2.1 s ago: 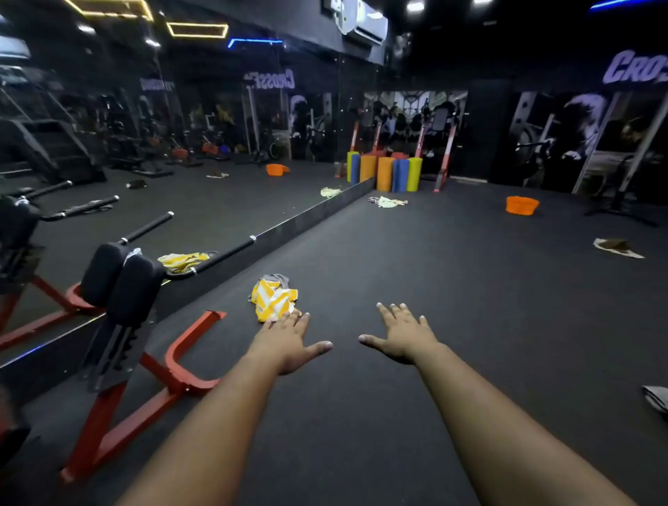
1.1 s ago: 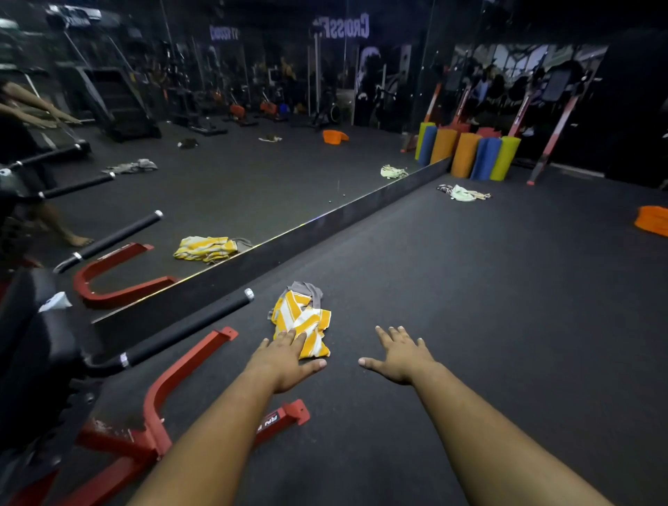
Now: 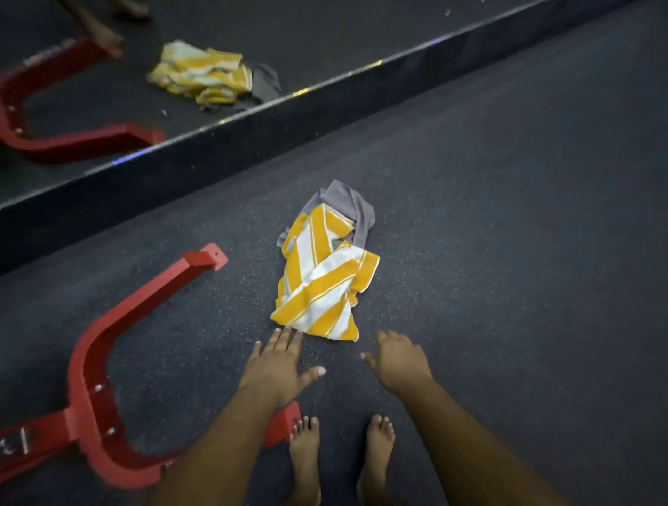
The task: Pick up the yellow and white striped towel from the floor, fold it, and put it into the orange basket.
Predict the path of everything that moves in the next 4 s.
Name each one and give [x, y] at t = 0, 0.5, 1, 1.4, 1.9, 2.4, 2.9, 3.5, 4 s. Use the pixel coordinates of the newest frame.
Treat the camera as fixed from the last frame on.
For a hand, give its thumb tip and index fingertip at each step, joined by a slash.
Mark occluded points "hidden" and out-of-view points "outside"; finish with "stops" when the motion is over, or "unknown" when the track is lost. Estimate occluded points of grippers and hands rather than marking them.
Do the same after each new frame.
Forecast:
yellow and white striped towel: [322, 275] [322, 275] [322, 275] [319, 278] [329, 287] [428, 368] outside outside hidden
left hand: [325, 361]/[298, 323] [310, 344]/[293, 324] [307, 351]/[290, 332] [312, 348]/[297, 329] [321, 352]/[303, 328] [462, 385]/[405, 306] outside outside outside
right hand: [363, 348]/[377, 327] [340, 340]/[350, 330] [350, 343]/[351, 342] [348, 343]/[349, 331] [362, 340]/[366, 342] [524, 381]/[522, 382] outside unknown

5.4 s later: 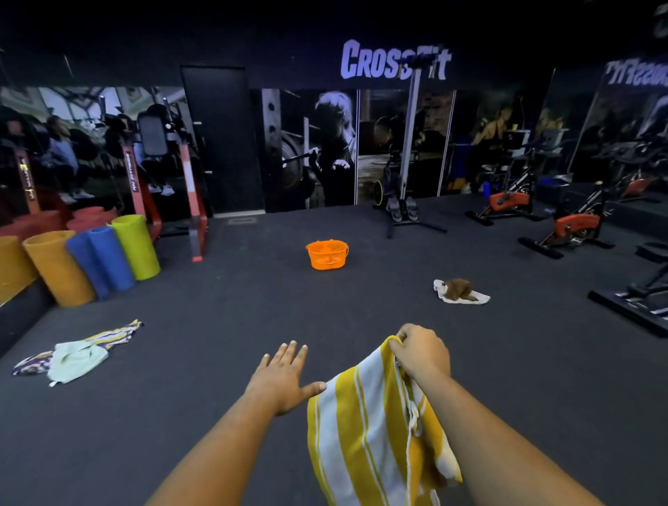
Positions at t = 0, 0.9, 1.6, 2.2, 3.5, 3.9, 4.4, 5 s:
yellow and white striped towel: [376, 428] [356, 258] [362, 221] [343, 199] [318, 180] [326, 182] [329, 182] [317, 177]
left hand: [327, 379]/[303, 338] [334, 228]/[320, 224] [335, 206]/[324, 200] [323, 190]/[314, 186] [319, 168]/[315, 174] [322, 176]/[322, 177] [322, 166]/[319, 168] [324, 161]/[322, 165]
right hand: [396, 341]/[402, 347] [367, 223]/[369, 225] [362, 195]/[363, 196] [351, 178]/[352, 180] [328, 167]/[329, 169] [327, 166]/[329, 168] [341, 176]/[340, 176] [324, 174]/[324, 171]

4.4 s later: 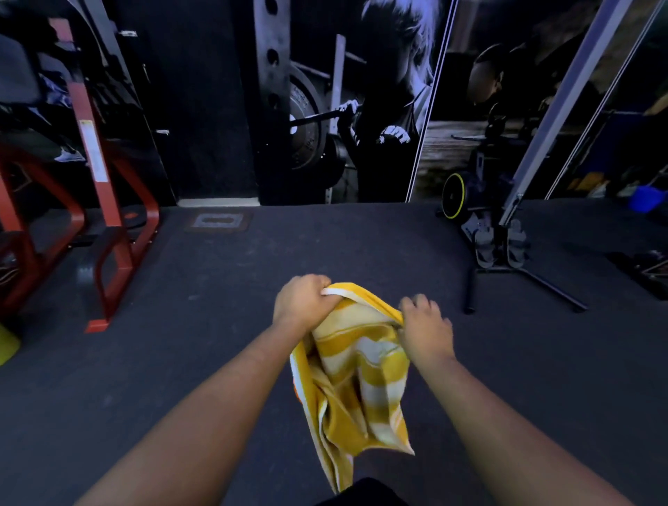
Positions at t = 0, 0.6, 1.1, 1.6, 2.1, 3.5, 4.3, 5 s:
yellow and white striped towel: [353, 370] [299, 355] [348, 372] [348, 361] [343, 342] [341, 354] [348, 371] [339, 346]
left hand: [333, 291]/[318, 302] [343, 277]/[334, 285] [326, 338]/[316, 300] [316, 280]/[314, 291] [276, 255]/[283, 268] [305, 280]/[293, 303] [339, 294]/[350, 300] [278, 279]/[280, 283]
right hand: [412, 325]/[408, 314] [338, 326]/[342, 293] [340, 293]/[340, 299] [377, 332]/[376, 330] [417, 312]/[420, 308] [392, 327]/[380, 301] [347, 293]/[362, 305] [406, 302]/[422, 299]

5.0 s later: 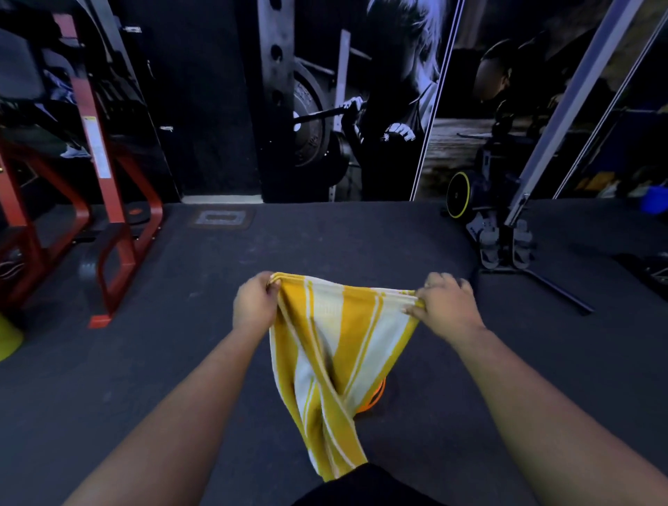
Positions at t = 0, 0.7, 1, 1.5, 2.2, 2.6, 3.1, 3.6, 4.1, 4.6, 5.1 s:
yellow and white striped towel: [332, 349] [339, 326] [350, 325] [362, 308] [343, 349] [332, 331] [345, 350] [349, 338] [340, 322] stops
left hand: [271, 280]/[274, 284] [274, 243]/[275, 257] [323, 249]/[318, 254] [351, 213]/[356, 213] [328, 317]/[327, 306] [308, 302]/[306, 295] [286, 285]/[281, 285] [289, 255]/[293, 258] [277, 264]/[270, 273] [279, 260]/[259, 244] [277, 253]/[271, 255]
right hand: [402, 305]/[419, 302] [416, 257]/[430, 268] [431, 227]/[438, 245] [372, 306]/[366, 302] [417, 251]/[397, 262] [386, 287]/[383, 279] [391, 286]/[389, 282] [408, 281]/[402, 283] [409, 274]/[408, 271] [413, 267]/[427, 250] [415, 270]/[420, 267]

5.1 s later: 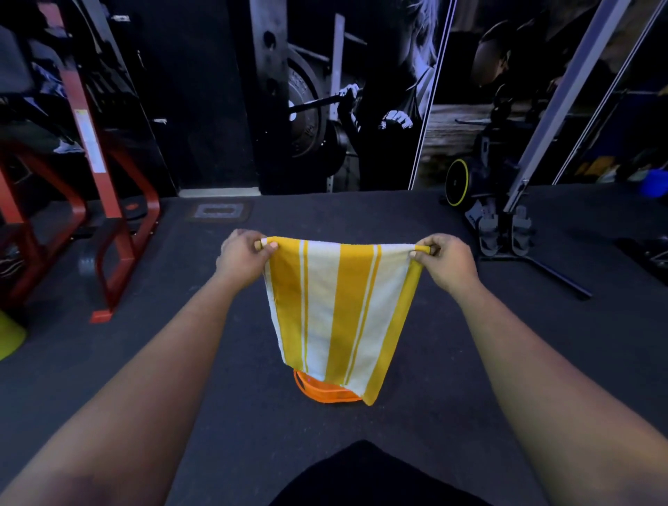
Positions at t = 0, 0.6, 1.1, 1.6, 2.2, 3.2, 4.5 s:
yellow and white striped towel: [338, 311] [335, 285] [326, 325] [319, 298] [307, 300] [307, 310] [337, 341]
left hand: [274, 242]/[268, 244] [290, 282]/[286, 270] [264, 265]/[263, 274] [255, 272]/[234, 247] [248, 263]/[242, 252] [259, 257]/[242, 261] [309, 339]/[306, 345]
right hand: [413, 255]/[417, 252] [400, 252]/[396, 246] [386, 278]/[388, 283] [389, 267]/[404, 242] [374, 269]/[382, 260] [363, 284]/[385, 269] [366, 333]/[371, 337]

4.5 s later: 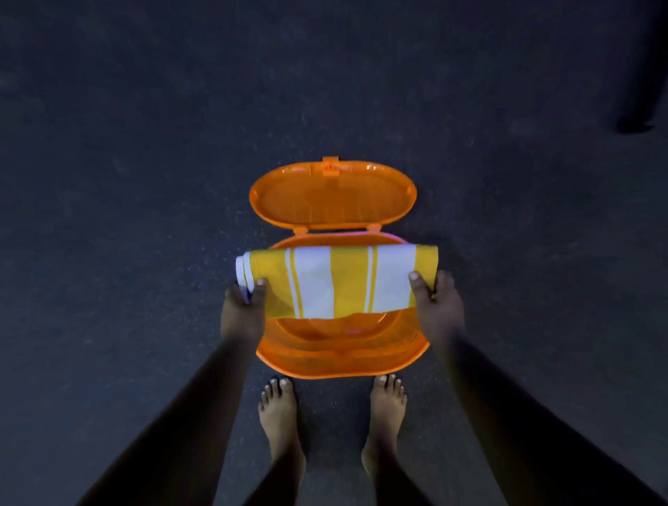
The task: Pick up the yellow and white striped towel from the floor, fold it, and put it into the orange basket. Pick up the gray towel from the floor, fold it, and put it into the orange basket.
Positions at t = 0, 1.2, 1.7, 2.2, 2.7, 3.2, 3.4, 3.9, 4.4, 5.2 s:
yellow and white striped towel: [336, 282] [334, 304] [339, 304] [339, 304] [339, 304] hidden hidden hidden hidden hidden
left hand: [264, 285]/[256, 299] [323, 300]/[303, 276] [322, 345]/[292, 309] outside unknown
right hand: [414, 279]/[421, 283] [340, 302]/[359, 274] [345, 342]/[370, 311] outside unknown

